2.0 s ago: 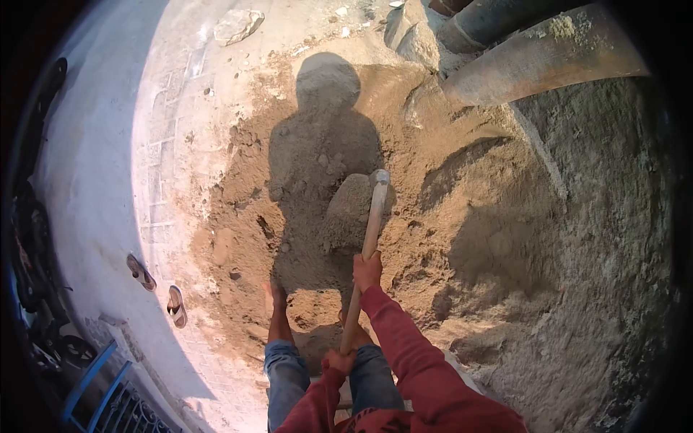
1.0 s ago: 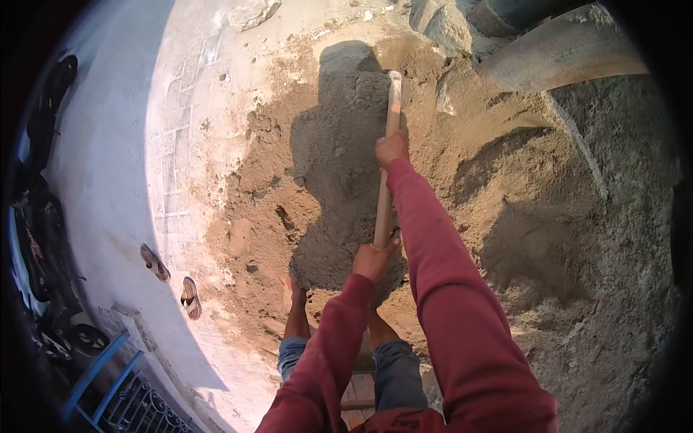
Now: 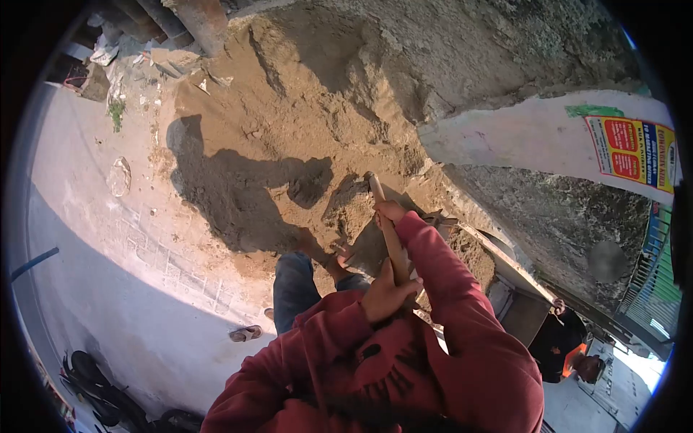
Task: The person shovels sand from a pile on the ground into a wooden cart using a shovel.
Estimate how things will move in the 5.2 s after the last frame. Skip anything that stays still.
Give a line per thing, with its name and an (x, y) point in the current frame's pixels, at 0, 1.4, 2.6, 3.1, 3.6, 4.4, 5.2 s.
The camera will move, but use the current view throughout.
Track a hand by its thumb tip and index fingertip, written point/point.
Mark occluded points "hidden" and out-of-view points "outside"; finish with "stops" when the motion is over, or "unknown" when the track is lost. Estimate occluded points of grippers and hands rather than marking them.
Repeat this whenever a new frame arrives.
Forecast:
wooden-handled hoe (shovel): (387, 222) (471, 251) (429, 262) (523, 341) (531, 329) (269, 157) (447, 283)
left hand: (416, 277)/(402, 259) (372, 273)/(373, 258) (473, 311)/(465, 295) (524, 369)/(540, 347) (451, 301)/(458, 293) (232, 168)/(224, 162) (486, 336)/(477, 332)
right hand: (373, 202)/(376, 209) (470, 241)/(469, 246) (411, 240)/(411, 244) (527, 316)/(525, 319) (538, 320)/(536, 322) (276, 153)/(275, 157) (432, 257)/(426, 258)

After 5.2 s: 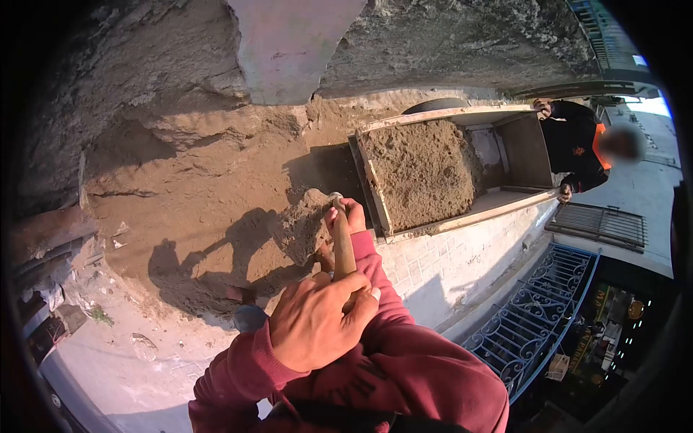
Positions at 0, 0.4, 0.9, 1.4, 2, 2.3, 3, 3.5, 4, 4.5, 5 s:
wooden-handled hoe (shovel): (341, 229) (511, 218) (581, 203) (276, 209) (200, 154) (214, 175) (208, 152) (205, 189) (207, 184) (229, 231) (289, 198)
left hand: (367, 293)/(359, 292) (435, 313)/(455, 257) (472, 229)/(458, 213) (244, 302)/(239, 296) (223, 218)/(224, 225) (244, 229)/(246, 237) (233, 220)/(232, 225) (243, 234)/(247, 246) (255, 250)/(261, 261) (252, 262)/(258, 275) (304, 251)/(315, 250)
right hand: (340, 200)/(336, 205) (519, 182)/(512, 183) (618, 182)/(610, 187) (235, 212)/(239, 224) (182, 156)/(186, 162) (197, 166)/(201, 170) (184, 176)/(186, 180) (193, 184)/(197, 188) (188, 200)/(193, 200) (224, 220)/(228, 223) (286, 178)/(292, 182)

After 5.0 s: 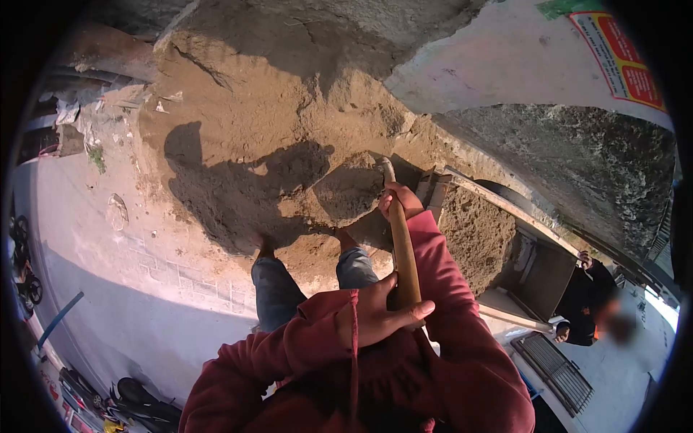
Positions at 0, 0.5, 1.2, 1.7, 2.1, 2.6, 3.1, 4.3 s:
wooden-handled hoe (shovel): (396, 216) (546, 322) (512, 238) (295, 181) (351, 186) (559, 333) (585, 329) (337, 178)
left hand: (426, 303)/(412, 293) (486, 363)/(501, 335) (399, 263)/(395, 255) (276, 212)/(269, 208) (379, 217)/(367, 204) (535, 426)/(548, 383) (496, 306)/(509, 291) (350, 212)/(348, 200)
right hand: (385, 183)/(388, 191) (564, 297)/(560, 298) (522, 226)/(514, 225) (305, 170)/(304, 174) (344, 172)/(345, 176) (552, 296)/(550, 297) (592, 319)/(589, 321) (336, 167)/(334, 172)

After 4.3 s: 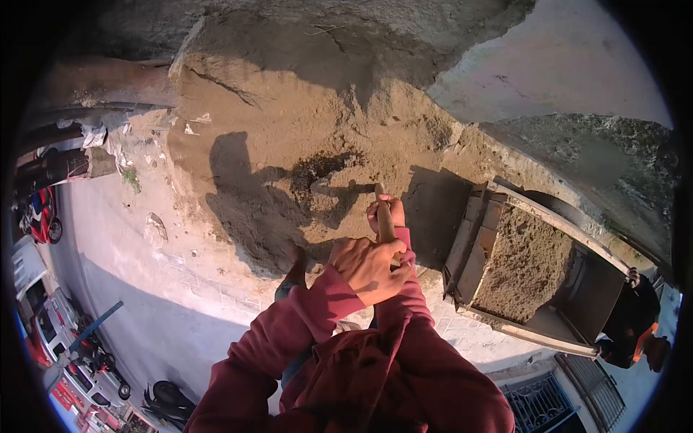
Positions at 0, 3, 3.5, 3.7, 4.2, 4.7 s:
wooden-handled hoe (shovel): (384, 213) (388, 401) (346, 384) (315, 377) (290, 362) (298, 400)
left hand: (400, 268)/(398, 250) (421, 387)/(428, 379) (394, 365)/(404, 361) (372, 363)/(384, 360) (338, 354)/(355, 351) (338, 375)/(348, 370)
right hand: (383, 195)/(380, 200) (374, 397)/(371, 393) (336, 382)/(334, 376) (311, 375)/(309, 369) (281, 357)/(279, 350) unknown

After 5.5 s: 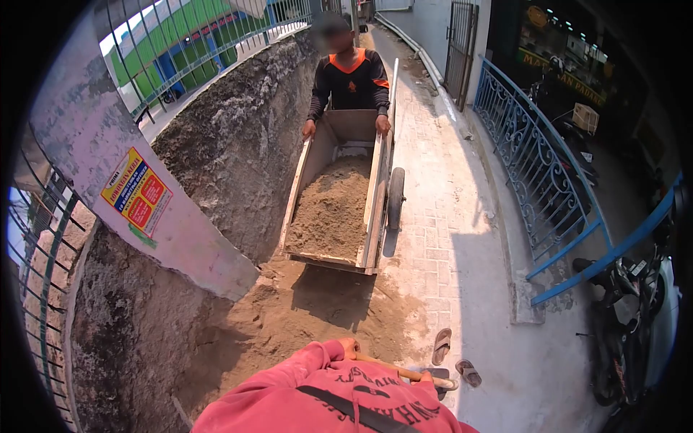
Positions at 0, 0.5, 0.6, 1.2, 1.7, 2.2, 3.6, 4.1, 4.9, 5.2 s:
wooden-handled hoe (shovel): (409, 373) (412, 382) (413, 382) (398, 362) (386, 322) (323, 357) (311, 293) outside (293, 422) (289, 387)
left hand: (354, 358)/(356, 354) (362, 363)/(362, 358) (362, 363)/(362, 359) (346, 381)/(340, 376) (359, 360)/(353, 360) (307, 377)/(298, 380) (256, 252)/(257, 244) outside (267, 417)/(269, 408) (268, 348)/(278, 344)

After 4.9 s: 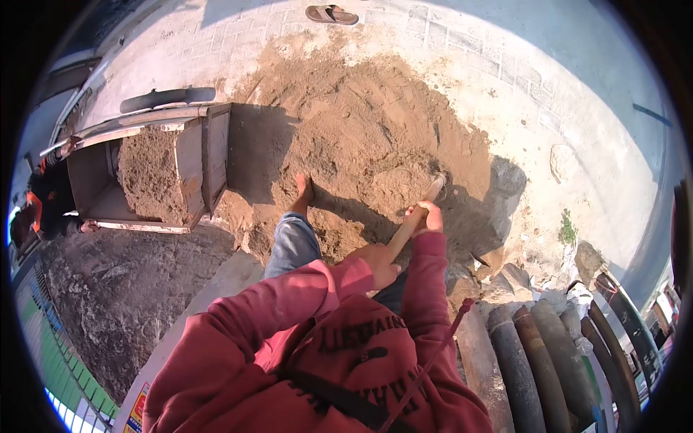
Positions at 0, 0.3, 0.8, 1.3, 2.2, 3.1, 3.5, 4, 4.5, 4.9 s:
wooden-handled hoe (shovel): (417, 215) (342, 218) (98, 239) (544, 184) (430, 213) (125, 199) (420, 89) (390, 189) (239, 196) (93, 216)
left hand: (397, 269)/(381, 260) (246, 262)/(246, 242) (52, 290)/(46, 277) (422, 238)/(413, 219) (400, 251)/(401, 233) (94, 262)/(91, 260) (364, 172)/(353, 174) (386, 224)/(373, 221) (157, 247)/(161, 238) (65, 278)/(62, 270)
right hand: (420, 201)/(418, 203) (408, 181)/(405, 185) (80, 239)/(84, 236) (568, 171)/(565, 164) (441, 200)/(434, 204) (100, 192)/(106, 188) (404, 82)/(415, 89) (382, 183)/(383, 187) (316, 150)/(316, 157) (67, 220)/(73, 215)

